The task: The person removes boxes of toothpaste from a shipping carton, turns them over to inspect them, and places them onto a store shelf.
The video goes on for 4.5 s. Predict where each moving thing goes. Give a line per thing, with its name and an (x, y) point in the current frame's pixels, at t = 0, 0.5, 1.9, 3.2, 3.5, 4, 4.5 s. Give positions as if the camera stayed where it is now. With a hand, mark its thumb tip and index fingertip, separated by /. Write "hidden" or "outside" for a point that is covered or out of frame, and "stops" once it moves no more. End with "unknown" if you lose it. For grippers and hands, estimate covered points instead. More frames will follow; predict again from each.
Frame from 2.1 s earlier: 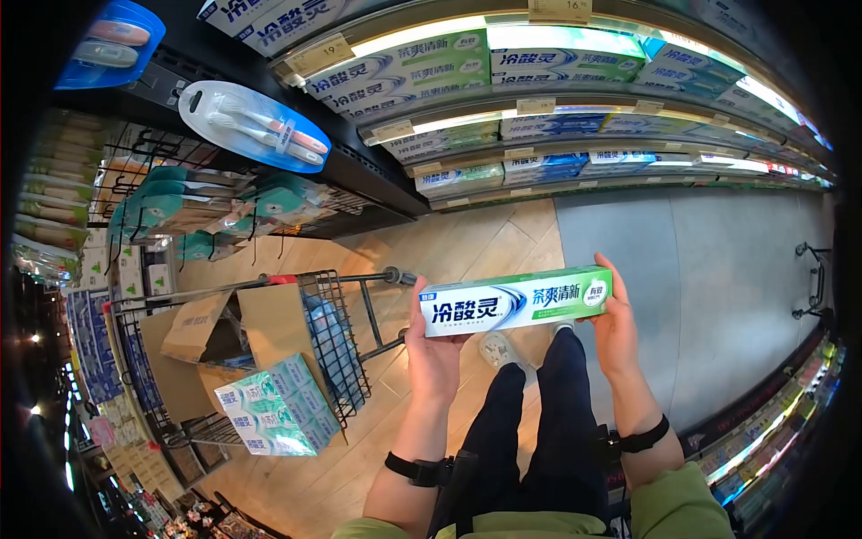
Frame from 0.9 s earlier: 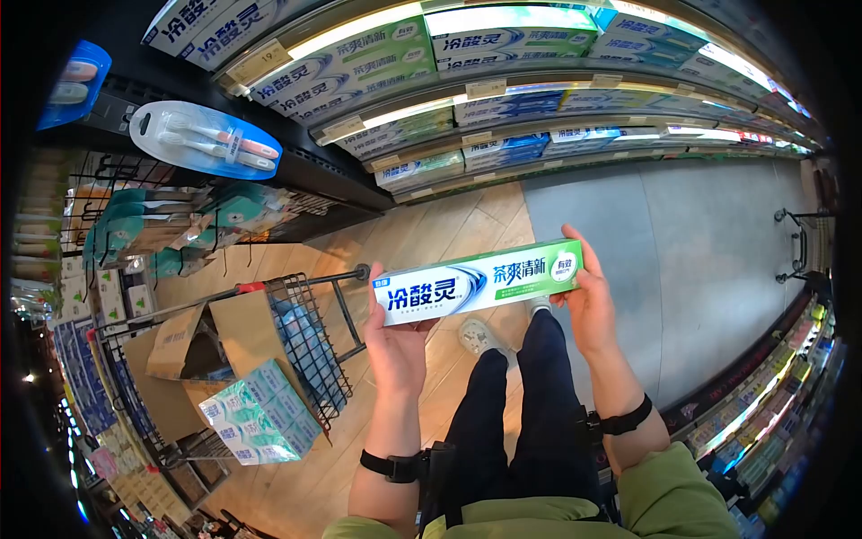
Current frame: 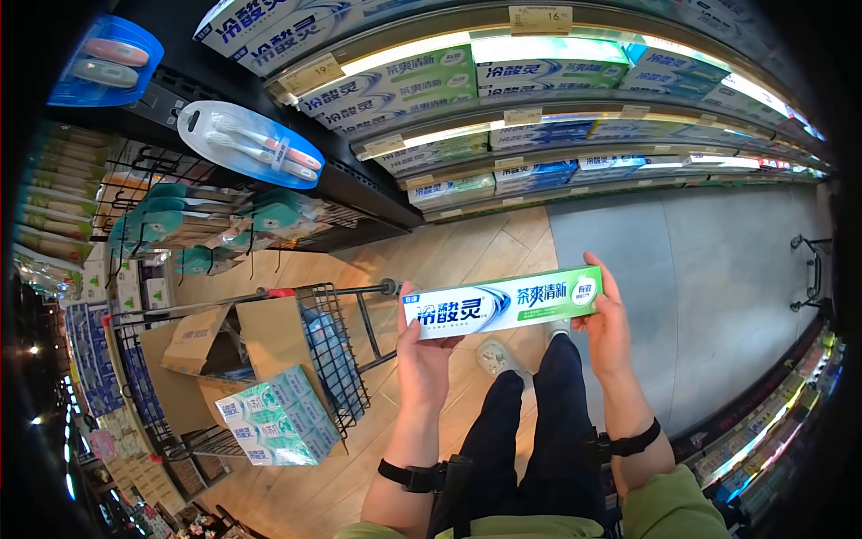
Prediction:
green and white toothpaste box: (501, 302) (504, 301) (500, 301) (509, 323) (534, 331) (502, 311) (502, 319)
left hand: (414, 319)/(411, 286) (418, 320)/(411, 284) (413, 310)/(414, 289) (487, 366)/(433, 288) (540, 368)/(480, 286) (425, 304)/(427, 299) (410, 309)/(440, 320)
right hand: (603, 295)/(588, 257) (604, 299)/(590, 259) (591, 318)/(598, 258) (582, 300)/(565, 289) (575, 301)/(557, 301) (588, 293)/(578, 271) (592, 269)/(571, 298)

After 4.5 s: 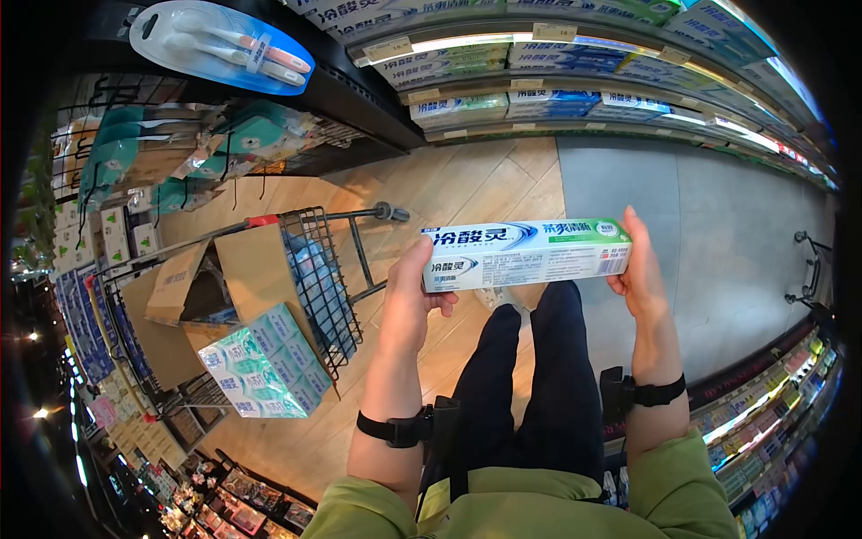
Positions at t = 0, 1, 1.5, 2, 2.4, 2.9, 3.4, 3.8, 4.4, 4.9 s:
green and white toothpaste box: (527, 255) (517, 262) (486, 278) (467, 291) (468, 288) (481, 281) (496, 277) (521, 288) (531, 309) (530, 321)
left hand: (417, 236)/(451, 251) (387, 234)/(431, 266) (368, 262)/(417, 294) (355, 281)/(404, 311) (354, 281)/(404, 308) (362, 272)/(416, 297) (383, 270)/(430, 293) (424, 276)/(460, 309) (456, 313)/(483, 328) (459, 332)/(486, 344)
right hand: (629, 209)/(602, 239) (630, 231)/(607, 273) (599, 236)/(581, 275) (575, 245)/(558, 282) (577, 242)/(559, 281) (595, 233)/(573, 280) (601, 237)/(581, 283) (614, 250)/(592, 292) (611, 269)/(598, 310) (606, 280)/(598, 319)

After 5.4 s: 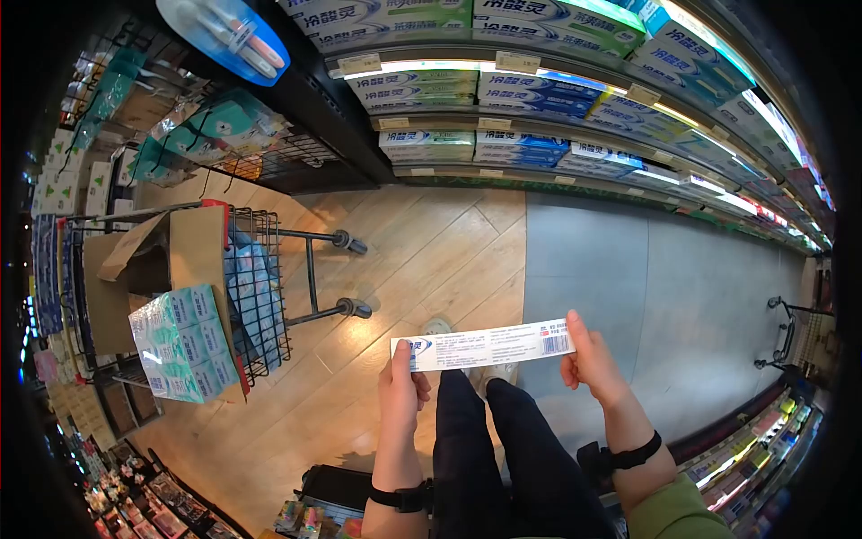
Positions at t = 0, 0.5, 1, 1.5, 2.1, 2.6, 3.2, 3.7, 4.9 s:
green and white toothpaste box: (485, 345) (504, 338) (496, 334) (468, 273) (511, 177) (578, 19) (522, 72) (532, 128) (477, 169)
green and white toothpaste box: (559, 9) (559, 9) (559, 9) (559, 9) (559, 9) (559, 9) (559, 9) (553, 7) (525, 126)
pair of green and white toothpaste boxes: (554, 36) (554, 36) (554, 36) (554, 36) (554, 36) (554, 36) (554, 36) (554, 36) (540, 19)
left hand: (397, 342)/(423, 364) (410, 333)/(437, 359) (390, 324)/(417, 346) (374, 283)/(366, 259) (411, 179)/(398, 150) (458, 89)/(443, 77) (553, 57)/(505, 68) (524, 113)/(519, 114) (425, 177)/(472, 139)
right hand: (575, 311)/(560, 360) (600, 303)/(581, 354) (605, 302)/(576, 337) (576, 290)/(567, 243) (590, 217)/(590, 165) (649, 59)/(652, 15) (608, 107)/(598, 50) (569, 21)/(588, 18) (553, 41)/(554, 3)

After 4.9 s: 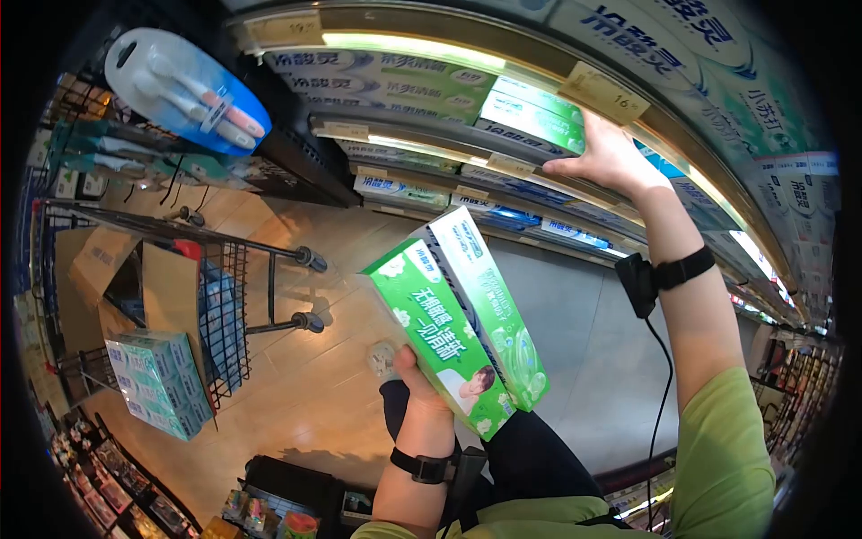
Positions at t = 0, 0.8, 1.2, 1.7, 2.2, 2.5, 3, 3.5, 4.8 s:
green and white toothpaste box: (438, 337) (407, 339) (389, 349) (330, 429) (297, 505) (255, 528) outside outside outside
green and white toothpaste box: (490, 305) (459, 306) (437, 314) (374, 398) (321, 495) (263, 527) outside outside outside
pair of green and white toothpaste boxes: (552, 124) (556, 132) (540, 235) (481, 332) (418, 447) (338, 504) (237, 529) outside outside
left hand: (392, 348)/(441, 290) (365, 349)/(405, 292) (346, 361)/(387, 302) (291, 444)/(339, 375) (254, 507)/(303, 474) (221, 517)/(254, 501) (167, 527)/(177, 531) outside/(161, 536) unknown
right hand: (555, 171)/(574, 111) (585, 172)/(594, 136) (580, 259)/(576, 186) (479, 409)/(490, 313) (402, 525)/(394, 438) outside/(314, 491) outside/(207, 508) outside outside

